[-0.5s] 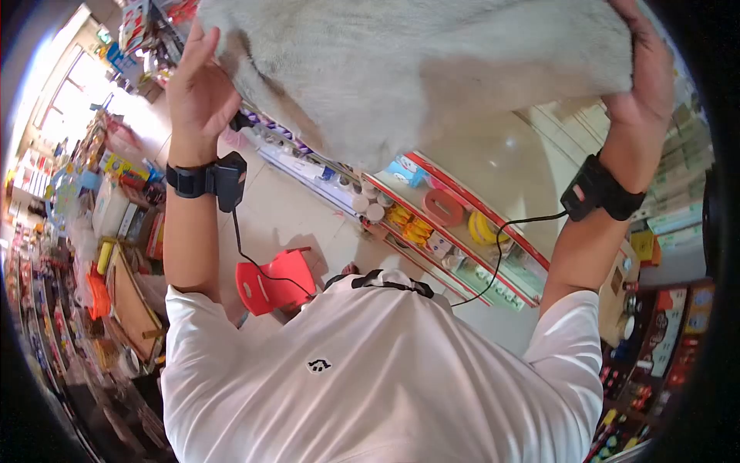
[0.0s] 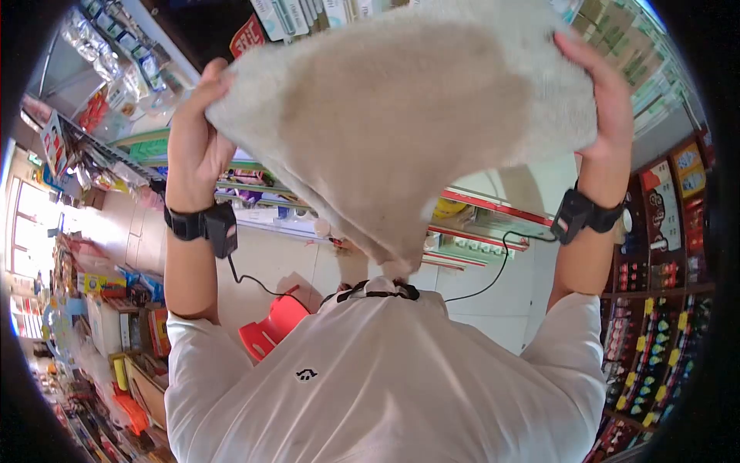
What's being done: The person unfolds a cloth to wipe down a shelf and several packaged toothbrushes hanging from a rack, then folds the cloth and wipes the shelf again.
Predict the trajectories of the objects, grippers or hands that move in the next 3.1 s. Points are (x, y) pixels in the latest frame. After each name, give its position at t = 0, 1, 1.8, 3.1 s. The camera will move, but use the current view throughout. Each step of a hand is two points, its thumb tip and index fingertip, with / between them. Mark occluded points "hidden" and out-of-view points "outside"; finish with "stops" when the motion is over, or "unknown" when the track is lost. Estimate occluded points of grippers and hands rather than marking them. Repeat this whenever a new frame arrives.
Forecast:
grey stained cloth: (393, 122) (391, 160) (387, 168) (385, 190)
left hand: (214, 76)/(227, 60) (307, 145)/(306, 139) (335, 227)/(328, 210) (325, 281)/(326, 279)
right hand: (564, 39)/(530, 20) (468, 229)/(460, 231) (412, 246)/(422, 231) (401, 269)/(399, 265)

